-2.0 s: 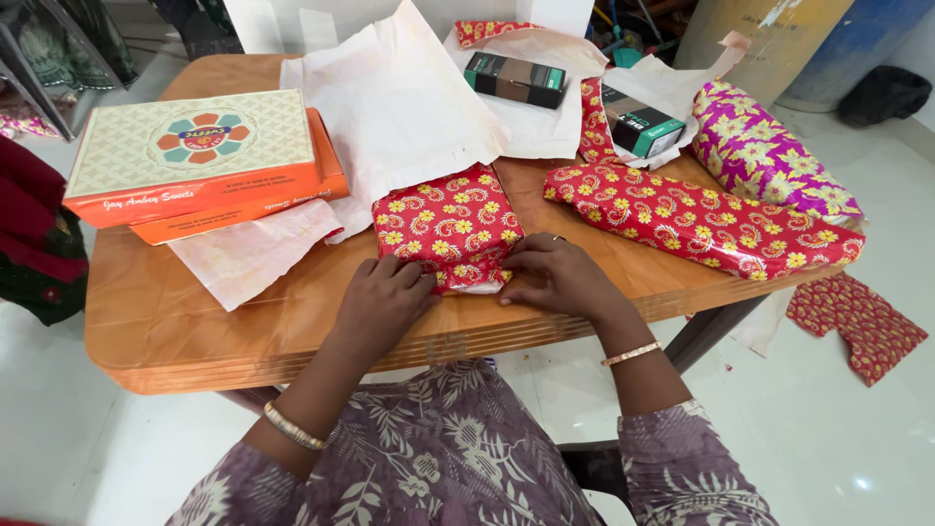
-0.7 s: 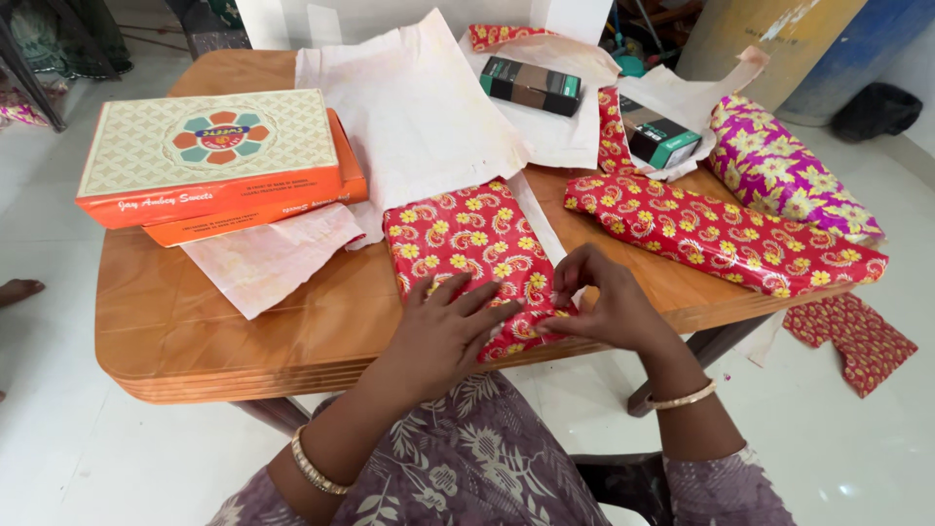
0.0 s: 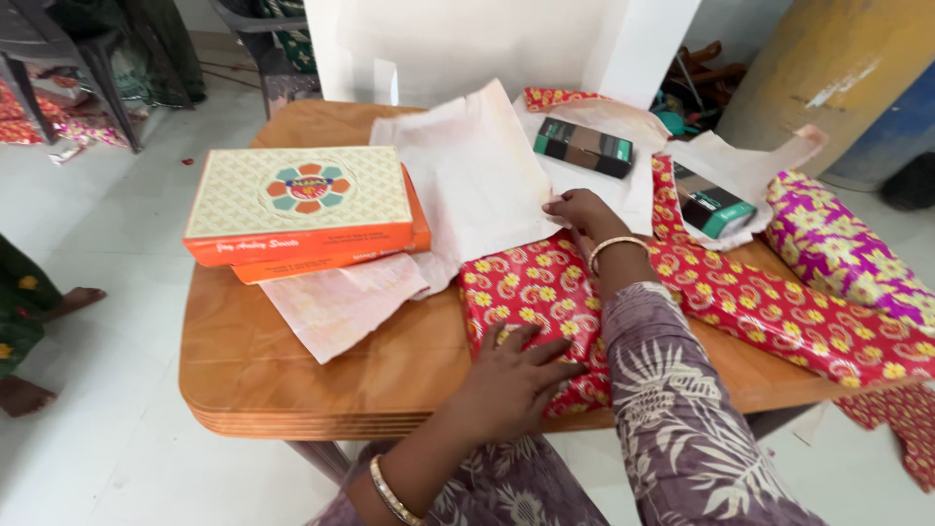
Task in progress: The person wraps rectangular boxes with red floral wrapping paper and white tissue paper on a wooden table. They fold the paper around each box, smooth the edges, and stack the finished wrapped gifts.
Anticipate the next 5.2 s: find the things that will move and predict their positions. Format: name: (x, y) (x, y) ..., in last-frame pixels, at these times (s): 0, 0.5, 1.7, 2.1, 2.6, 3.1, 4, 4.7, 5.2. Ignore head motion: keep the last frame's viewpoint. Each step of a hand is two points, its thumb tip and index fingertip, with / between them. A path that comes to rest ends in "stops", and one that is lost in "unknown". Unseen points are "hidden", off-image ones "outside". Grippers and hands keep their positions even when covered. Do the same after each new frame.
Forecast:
gift wrapped in red floral paper: (538, 314) (538, 311) (558, 288) (553, 292) (560, 300) (571, 288) (560, 297) (544, 316) (537, 306)
sweets box with cream patterned lid: (299, 199) (299, 199) (299, 199) (206, 226) (186, 270) (173, 210) (261, 353) stops
orange sweets box: (336, 257) (336, 257) (336, 257) (336, 257) hidden hidden (378, 150) (562, 12) (616, 157)
red floral wrapping sheet with white back: (465, 172) (470, 187) (326, 200) (332, 224) (298, 237) (318, 170) (446, 154) (668, 62) (738, 192)
pinkish white paper sheet: (348, 300) (348, 300) (348, 300) (348, 300) (348, 300) (313, 328) (373, 235) (540, 138) (630, 239)
left hand: (558, 386)/(579, 365) (564, 388)/(583, 370) (566, 399)/(581, 360) (566, 394)/(579, 361) (563, 385)/(573, 358) (558, 390)/(568, 367) (556, 408)/(566, 367) (558, 409)/(582, 389) (554, 405)/(576, 382)
right hand: (544, 207)/(556, 210) (525, 195)/(555, 171) (354, 202)/(375, 218) (362, 228)/(371, 237) (351, 252)/(359, 229) (386, 197)/(437, 143) (475, 160)/(522, 202) (704, 63)/(683, 58) (585, 186)/(615, 121)

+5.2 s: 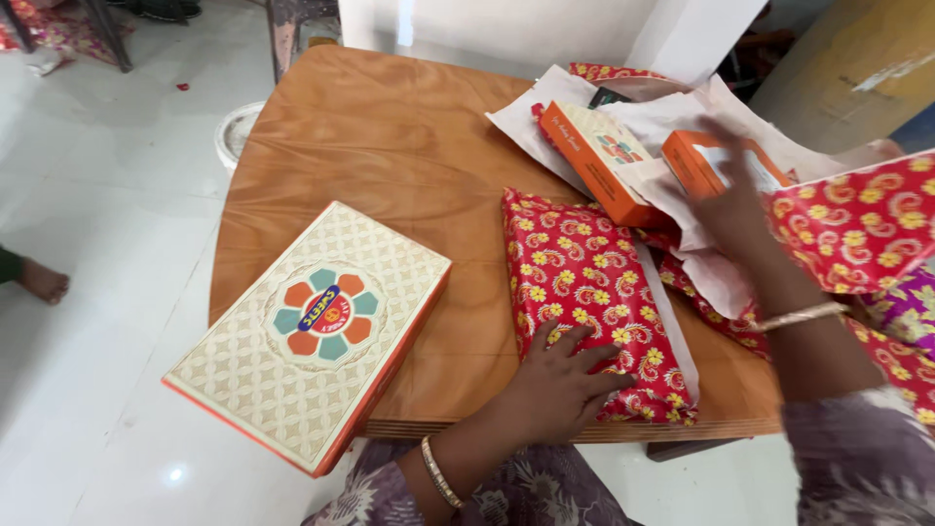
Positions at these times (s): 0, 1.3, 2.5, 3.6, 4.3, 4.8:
gift wrapped in red floral paper: (596, 304) (589, 313) (435, 288) (433, 325) (433, 326) (446, 328)
sweets box with cream patterned lid: (314, 330) (724, 176) (712, 183) stops
orange sweets box: (719, 168) (770, 259) stops
red floral wrapping sheet with white back: (855, 226) (784, 330) stops
pinkish white paper sheet: (701, 248) (663, 239) stops
left hand: (605, 403)/(628, 383) (598, 399)/(620, 385) (497, 402)/(506, 372) (385, 217)/(367, 217) (390, 221)/(381, 218) (419, 253)/(411, 222)
right hand: (661, 187)/(706, 122) (759, 226)/(745, 226) (454, 211)/(478, 203) (438, 196)/(459, 196) (437, 217)/(448, 195) (429, 205)/(444, 208)

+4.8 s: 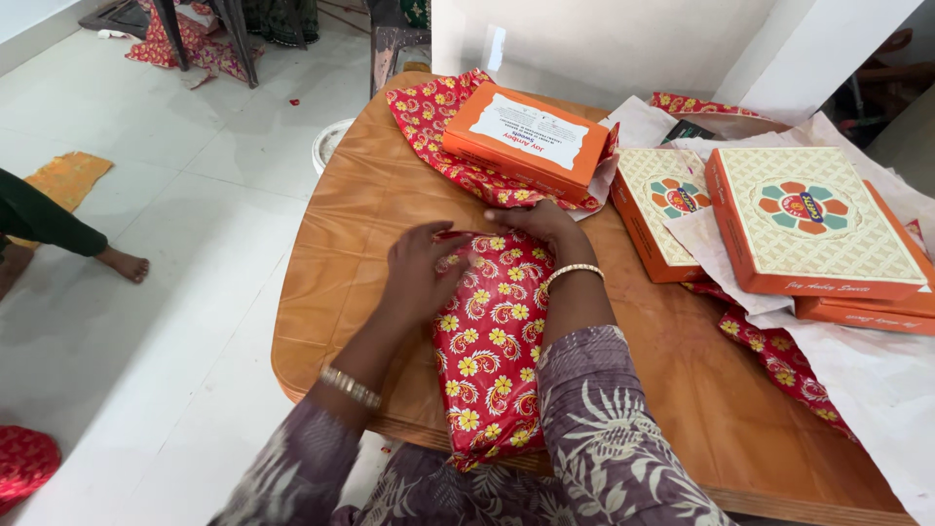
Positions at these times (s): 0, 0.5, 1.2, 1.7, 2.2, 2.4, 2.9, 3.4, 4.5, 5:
gift wrapped in red floral paper: (492, 343) (488, 332) (471, 342) (436, 297) (454, 274) (429, 289) (429, 274) (423, 286) stops
red floral wrapping sheet with white back: hidden hidden hidden (524, 179) (524, 179) (524, 179) (524, 179) (522, 170) hidden (706, 238)
left hand: (471, 267)/(466, 236) (514, 449)/(515, 416) (403, 416)/(375, 336) (374, 430)/(307, 296) (338, 348)/(373, 291) (356, 350)/(394, 315) (357, 360)/(382, 303) (416, 327)/(399, 293) stops
right hand: (488, 219)/(504, 223) (486, 243)/(490, 230) (509, 249)/(517, 242) (514, 207)/(516, 179) (543, 262)/(558, 211) (529, 295)/(527, 265) (548, 262)/(534, 245) (626, 147)/(646, 167) unknown

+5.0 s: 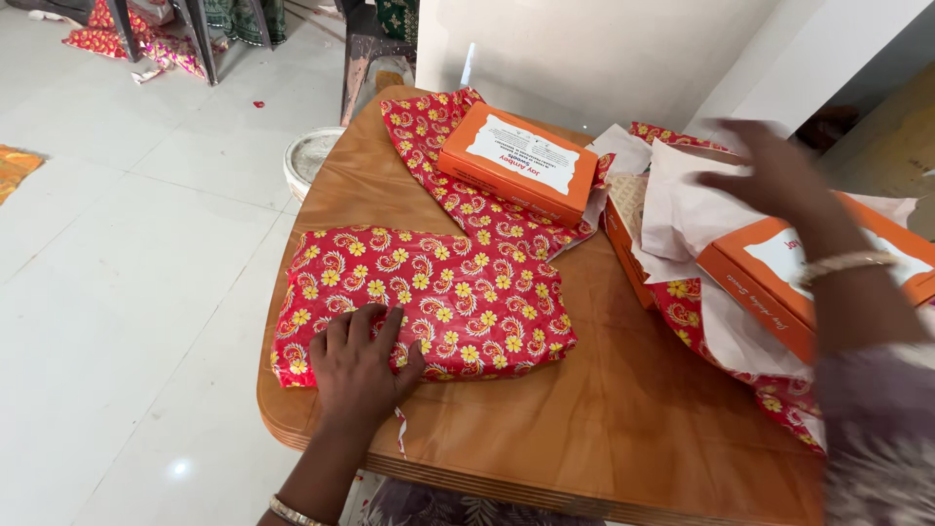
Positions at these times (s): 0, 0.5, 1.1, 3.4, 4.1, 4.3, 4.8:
gift wrapped in red floral paper: (421, 304) (404, 290) (401, 291) (480, 141) (479, 149) stops
orange sweets box with white label: (519, 161) (508, 156) (497, 159) (894, 207) (923, 262) stops
red floral wrapping sheet with white back: (446, 175) (435, 167) (431, 180) (811, 264) (884, 307) stops
left hand: (416, 346)/(394, 311) (413, 342)/(390, 308) (414, 341)/(393, 308) (490, 184)/(493, 146) (542, 462)/(566, 435) (522, 441)/(543, 414) (522, 448)/(542, 430)
right hand: (699, 185)/(721, 128) (548, 188)/(609, 201) (538, 198)/(575, 189) (921, 364)/outside outside outside outside

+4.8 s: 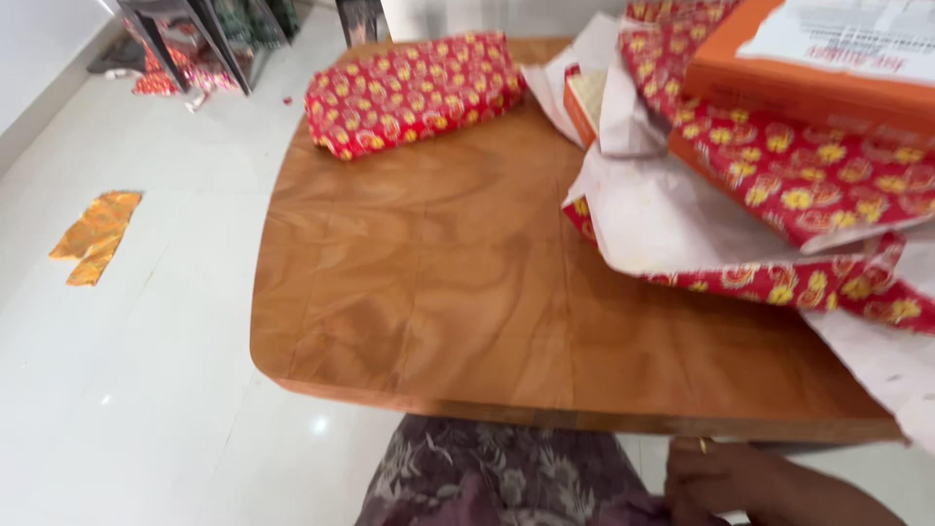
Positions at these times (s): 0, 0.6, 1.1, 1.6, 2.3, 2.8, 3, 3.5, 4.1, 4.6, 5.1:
orange sweets box with white label: (825, 51) (825, 51) (827, 87) (856, 98) outside (576, 123) (633, 95) (431, 226) (419, 283) (417, 262) (414, 267)
red floral wrapping sheet with white back: (789, 168) (789, 168) (789, 168) (766, 173) (399, 190) (415, 299) (412, 266) (439, 265) (397, 235) (394, 220) (386, 207)
left hand: (460, 396)/(477, 377) (545, 495)/(564, 495) (519, 382)/(551, 392) (763, 249)/(754, 194) (306, 241)/(300, 215) (319, 271)/(338, 251) (270, 161)/(279, 159) (295, 153)/(266, 144) (339, 334)/(326, 283) (379, 419)/(330, 299) (371, 395)/(350, 320)
right hand: outside/(674, 522) (911, 196)/(915, 190) (891, 116)/outside outside (905, 36)/(846, 30) (772, 179)/(744, 152) (857, 167)/(806, 136) (567, 232)/(551, 222) (524, 270)/(540, 241) (525, 255)/(534, 232) (587, 387)/(555, 302)

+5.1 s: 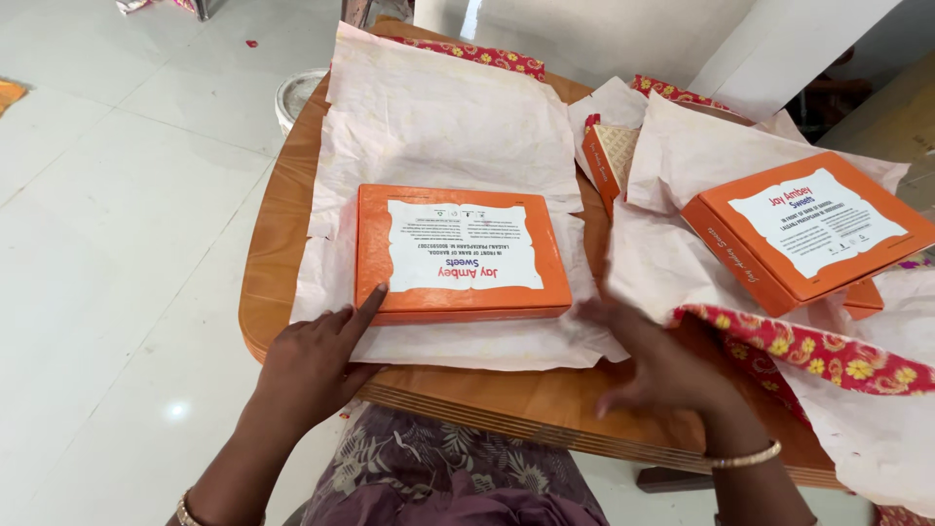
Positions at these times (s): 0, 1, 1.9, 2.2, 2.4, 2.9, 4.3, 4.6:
orange sweets box with white label: (460, 250) (464, 223) (464, 223) (464, 223) (464, 223) (464, 223) hidden hidden
red floral wrapping sheet with white back: (446, 183) (447, 182) (451, 165) (451, 168) (453, 173) (436, 193) (448, 247) (454, 254)
left hand: (385, 368)/(380, 287) (369, 287)/(367, 281) (496, 313)/(506, 277) (495, 306)/(508, 276) (498, 306)/(507, 279) (484, 300)/(501, 272) (411, 317)/(419, 272) (391, 312)/(394, 264)
right hand: (600, 398)/(585, 313) (582, 269)/(579, 275) (588, 181)/(594, 163) (555, 124)/(592, 125) (553, 103)/(588, 117) (608, 236)/(595, 224) (515, 314)/(505, 259) (509, 338)/(503, 279)

